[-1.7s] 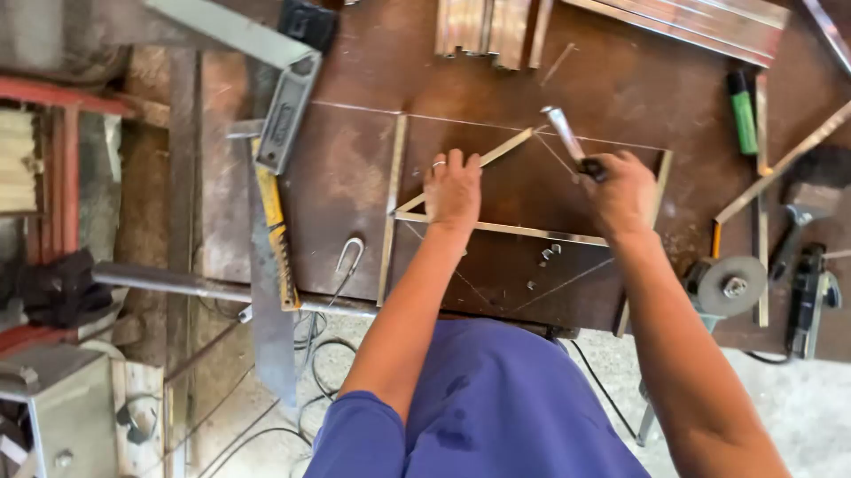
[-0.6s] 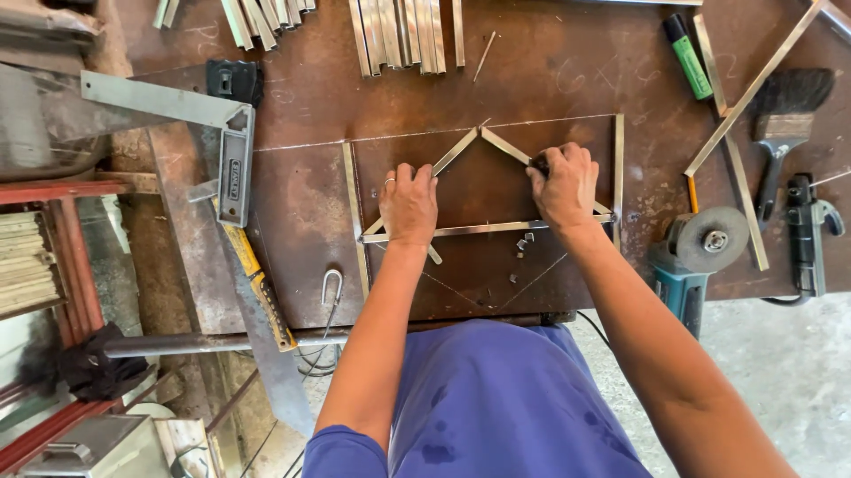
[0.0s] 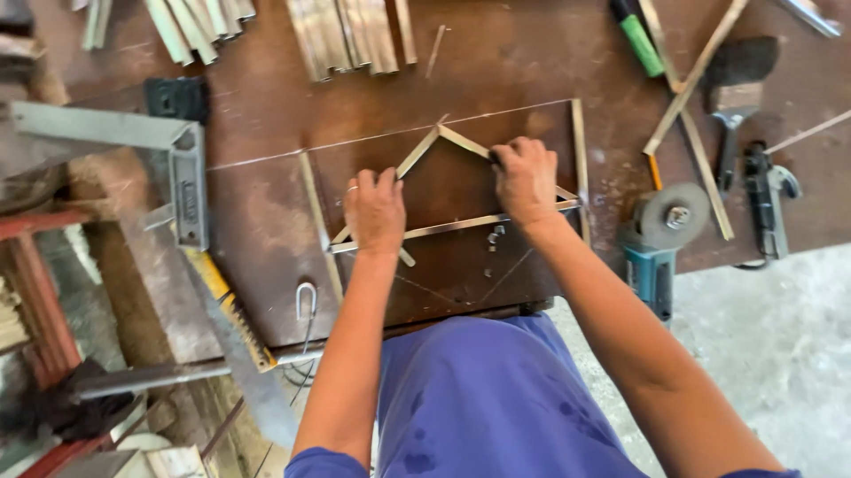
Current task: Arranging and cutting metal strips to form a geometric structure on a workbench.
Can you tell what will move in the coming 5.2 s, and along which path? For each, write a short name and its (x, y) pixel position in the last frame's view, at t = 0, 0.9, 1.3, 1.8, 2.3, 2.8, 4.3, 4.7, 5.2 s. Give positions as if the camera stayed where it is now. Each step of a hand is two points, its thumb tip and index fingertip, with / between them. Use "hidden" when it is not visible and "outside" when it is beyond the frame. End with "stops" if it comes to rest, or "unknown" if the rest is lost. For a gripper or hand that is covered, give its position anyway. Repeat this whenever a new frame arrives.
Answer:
mitred metal strip: (386, 185) (369, 193) (363, 190) (364, 179) (376, 172) (376, 174) (379, 186) (334, 279) (334, 279)
mitred metal strip: (509, 163) (502, 165) (495, 169) (491, 164) (494, 166) (493, 166) (509, 162) (489, 170) (489, 170)
teal angle grinder: (657, 252) (657, 252) (657, 252) (657, 252) (657, 252) (657, 252) (657, 252) (657, 252) (631, 263)
left hand: (400, 185)/(393, 173) (452, 193)/(411, 159) (443, 192)/(407, 161) (433, 191)/(401, 163) (432, 194)/(404, 168) (430, 195)/(403, 167) (443, 184)/(411, 153) (491, 340)/(487, 327) (390, 383)/(382, 382)
right hand: (495, 170)/(494, 153) (493, 171)/(495, 153) (494, 171)/(493, 157) (479, 170)/(485, 159) (478, 171)/(486, 165) (477, 170)/(484, 164) (478, 161)/(493, 146) (613, 310)/(635, 302) (602, 270)/(654, 263)

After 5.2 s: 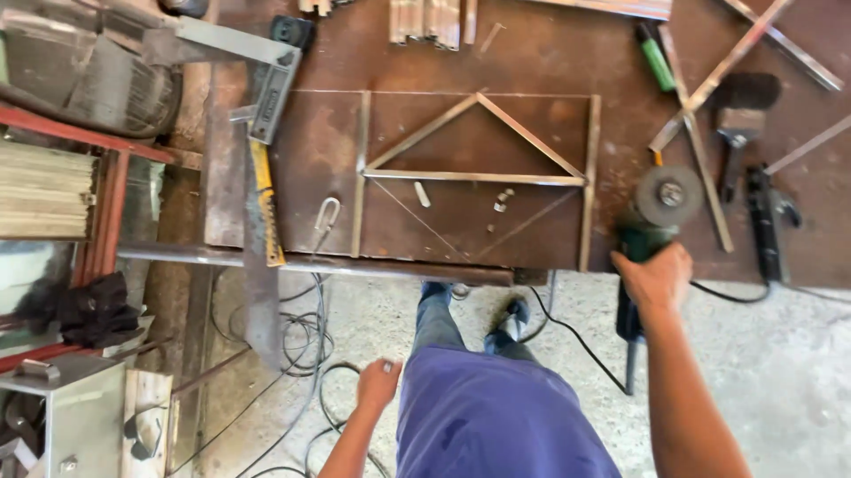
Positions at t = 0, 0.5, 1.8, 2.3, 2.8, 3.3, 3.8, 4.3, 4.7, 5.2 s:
mitred metal strip: (423, 133) (423, 133) (467, 171) (467, 271) (461, 284) (450, 301) (452, 299) (455, 301) (455, 299) (461, 295)
teal angle grinder: (645, 252) (688, 295) (684, 243) (659, 212) (536, 230) (523, 233) (521, 233) (523, 231) (521, 229) (530, 223)
left hand: (400, 362)/(391, 367) (402, 325)/(386, 340) (470, 181)/(470, 180) (473, 256)/(487, 264) (466, 267)/(478, 268) (452, 274)/(468, 273) (457, 275)/(470, 274) (458, 274)/(470, 274) (458, 270)/(470, 271) (463, 269)/(478, 270)
right hand: (618, 257)/(665, 256) (658, 302)/(691, 282) (689, 275)/(655, 267) (651, 271)/(671, 180) (562, 275)/(528, 204) (550, 274)/(511, 211) (550, 272)/(509, 210) (551, 270)/(510, 209) (548, 267)/(506, 206) (562, 269)/(521, 201)

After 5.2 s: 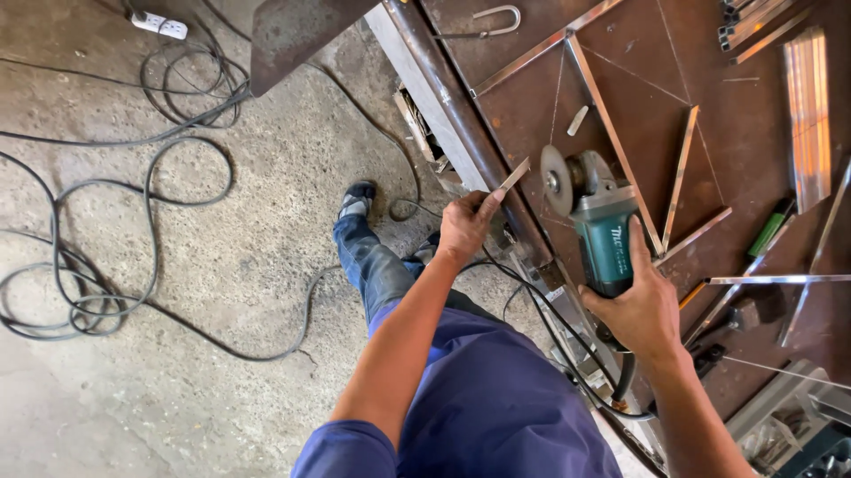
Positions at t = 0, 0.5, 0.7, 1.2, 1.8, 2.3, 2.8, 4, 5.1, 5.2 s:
mitred metal strip: (481, 212) (488, 207) (489, 212) (486, 215) (476, 213) (453, 202) (453, 204) (487, 217) (481, 211) (489, 207)
teal angle grinder: (605, 239) (600, 243) (596, 237) (595, 237) (607, 232) (596, 233) (597, 235) (593, 251) (589, 256) (608, 260)
left hand: (501, 195)/(496, 207) (505, 198)/(502, 213) (509, 197)/(502, 210) (507, 196)/(501, 207) (500, 197)/(491, 199) (485, 194)/(470, 188) (482, 195)/(472, 186) (497, 201)/(492, 217) (488, 198)/(490, 212) (493, 195)/(509, 215)
right hand: (584, 296)/(635, 220) (579, 293)/(628, 221) (577, 289)/(623, 215) (576, 286)/(620, 213) (587, 281)/(637, 207) (578, 288)/(618, 211) (586, 288)/(619, 212) (566, 299)/(622, 227) (560, 308)/(613, 233) (574, 312)/(634, 235)

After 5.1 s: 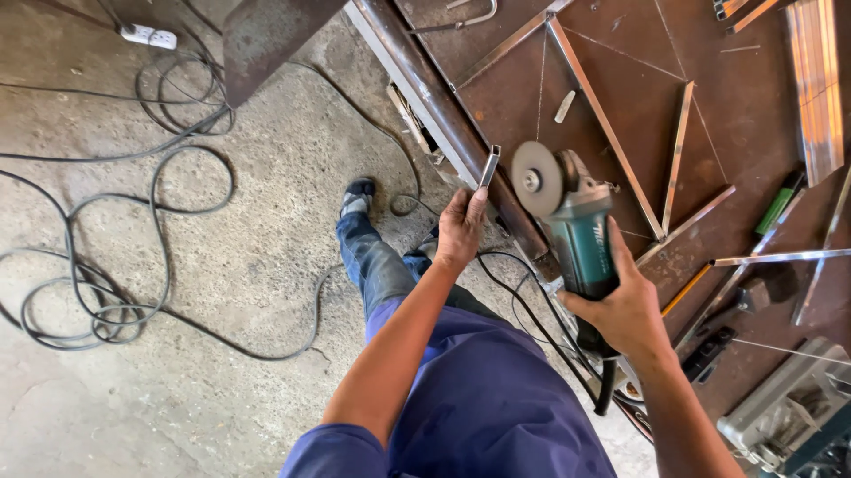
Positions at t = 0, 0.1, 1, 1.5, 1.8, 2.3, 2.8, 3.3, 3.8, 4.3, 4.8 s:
mitred metal strip: (475, 206) (481, 201) (530, 237) (481, 208) (476, 205) (470, 184) (461, 185) (460, 189) (456, 191) (459, 194) (450, 171)
teal angle grinder: (582, 246) (601, 248) (655, 266) (649, 259) (642, 261) (648, 259) (636, 256) (609, 244) (602, 245) (605, 247) (620, 249)
left hand: (481, 192)/(484, 206) (485, 189)/(502, 208) (532, 199)/(536, 231) (498, 194)/(507, 178) (472, 189)/(503, 168) (480, 151)/(491, 172) (432, 179)/(428, 181) (430, 187)/(429, 188) (429, 188)/(427, 189) (432, 191)/(430, 191) (436, 165)/(423, 162)
right hand: (556, 298)/(605, 221) (569, 302)/(626, 222) (623, 322)/(696, 243) (639, 314)/(687, 225) (636, 316)/(680, 227) (633, 315)/(689, 232) (605, 305)/(663, 232) (588, 295)/(636, 222) (588, 294)/(629, 223) (589, 297)/(630, 224) (599, 298)/(645, 225)

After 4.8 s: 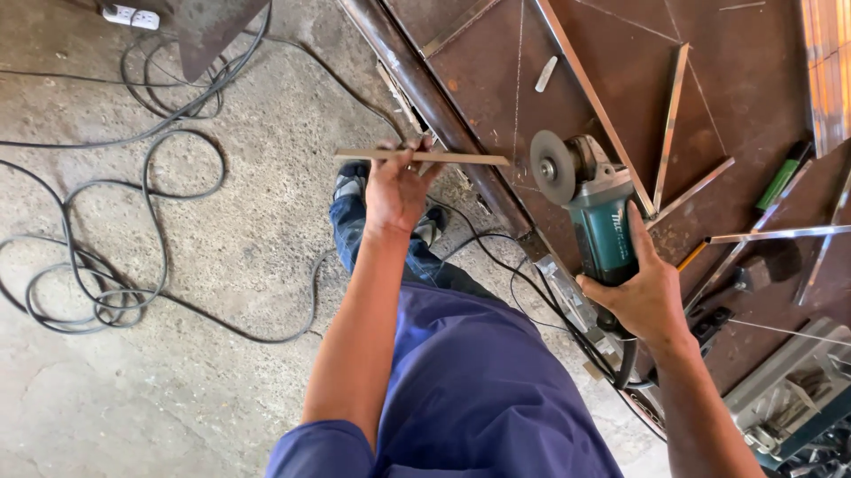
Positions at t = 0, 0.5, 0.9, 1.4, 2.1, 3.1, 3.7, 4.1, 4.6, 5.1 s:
mitred metal strip: (422, 157) (420, 139) (418, 134) (413, 136) (413, 136) (412, 137) (414, 140) (412, 141) (483, 194) (513, 209)
teal angle grinder: (602, 232) (586, 231) (579, 235) (573, 240) (576, 248) (575, 250) (579, 250) (594, 251) (633, 244) (637, 238)
left hand: (406, 151)/(391, 149) (355, 109)/(399, 130) (354, 99)/(398, 117) (351, 102)/(398, 116) (354, 98)/(401, 116) (352, 100)/(404, 111) (357, 103)/(398, 104) (338, 118)/(397, 125) (478, 224)/(479, 195) (503, 244)/(499, 230)
right hand: (580, 285)/(629, 205) (569, 281)/(611, 202) (572, 287)/(610, 203) (568, 288)/(603, 207) (568, 295)/(605, 215) (568, 300)/(604, 219) (571, 302)/(611, 222) (576, 303)/(628, 227) (596, 295)/(666, 224) (599, 289)/(668, 219)

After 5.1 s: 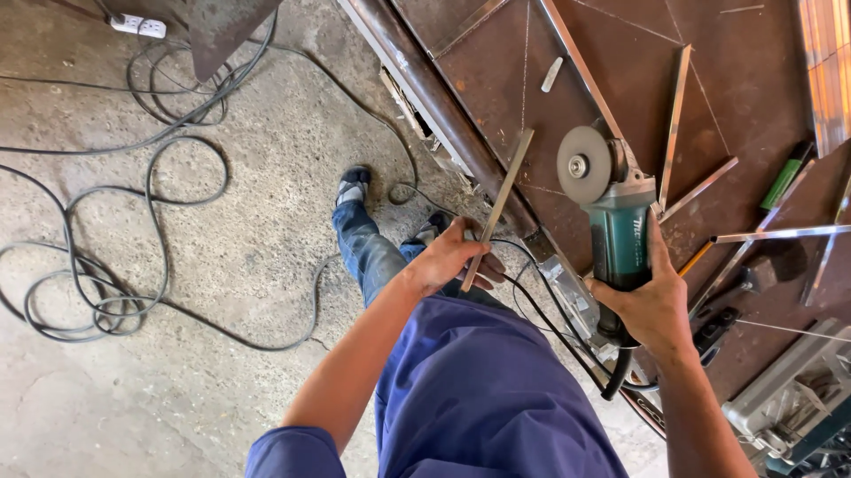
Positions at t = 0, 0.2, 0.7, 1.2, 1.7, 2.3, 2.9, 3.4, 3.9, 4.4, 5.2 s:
mitred metal strip: (497, 210) (493, 207) (471, 215) (457, 221) (450, 221) (447, 220) (440, 223) (438, 227) (440, 229) (437, 229) (419, 222)
teal angle grinder: (618, 234) (614, 233) (593, 225) (565, 221) (549, 218) (547, 222) (550, 228) (549, 231) (555, 239) (553, 240) (563, 245)
left hand: (489, 244)/(484, 231) (496, 225)/(486, 232) (470, 223)/(467, 247) (460, 223)/(463, 245) (454, 217)/(457, 242) (452, 217)/(453, 241) (451, 222)/(442, 236) (451, 224)/(439, 236) (455, 227)/(439, 237) (452, 229)/(436, 236) (428, 224)/(410, 223)
right hand: (584, 285)/(647, 214) (577, 284)/(639, 211) (566, 278)/(617, 196) (551, 275)/(588, 193) (540, 271)/(570, 190) (537, 272)/(565, 192) (539, 278)/(569, 199) (539, 281)/(570, 203) (542, 291)/(574, 209) (540, 292)/(571, 210) (558, 294)/(583, 216)

